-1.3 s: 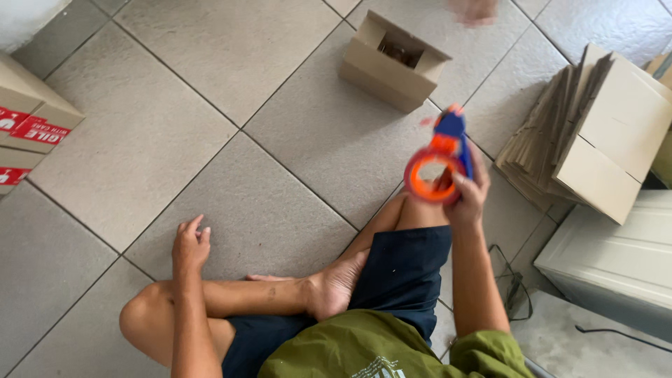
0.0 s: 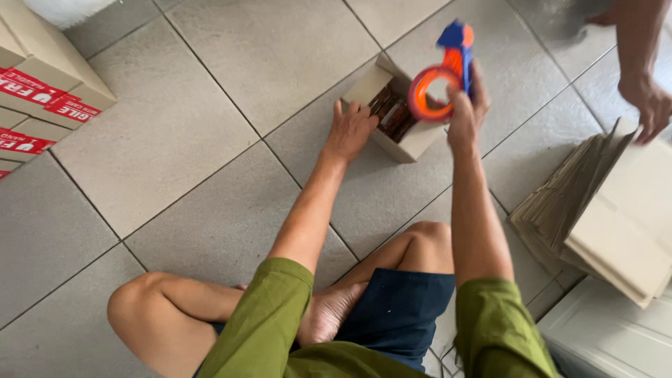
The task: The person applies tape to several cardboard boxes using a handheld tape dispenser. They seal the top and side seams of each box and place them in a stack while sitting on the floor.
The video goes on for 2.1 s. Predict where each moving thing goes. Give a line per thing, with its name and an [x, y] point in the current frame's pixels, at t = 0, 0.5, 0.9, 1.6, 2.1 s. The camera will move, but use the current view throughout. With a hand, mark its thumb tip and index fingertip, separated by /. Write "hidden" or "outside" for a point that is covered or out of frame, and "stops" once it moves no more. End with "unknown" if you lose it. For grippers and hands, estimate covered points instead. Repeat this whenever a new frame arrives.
small brown cardboard box: [395, 109] [316, 192] [288, 216] [276, 204] [260, 205]
blue and orange tape dispenser: [445, 76] [360, 149] [335, 159] [320, 154] [297, 165]
left hand: [375, 130]/[374, 134] [291, 207]/[297, 207] [286, 250]/[285, 209] [306, 238]/[302, 220] [288, 231]/[285, 202]
right hand: [442, 96]/[466, 62] [367, 157]/[389, 136] [332, 181]/[359, 156] [316, 179]/[339, 153] [291, 190]/[313, 165]

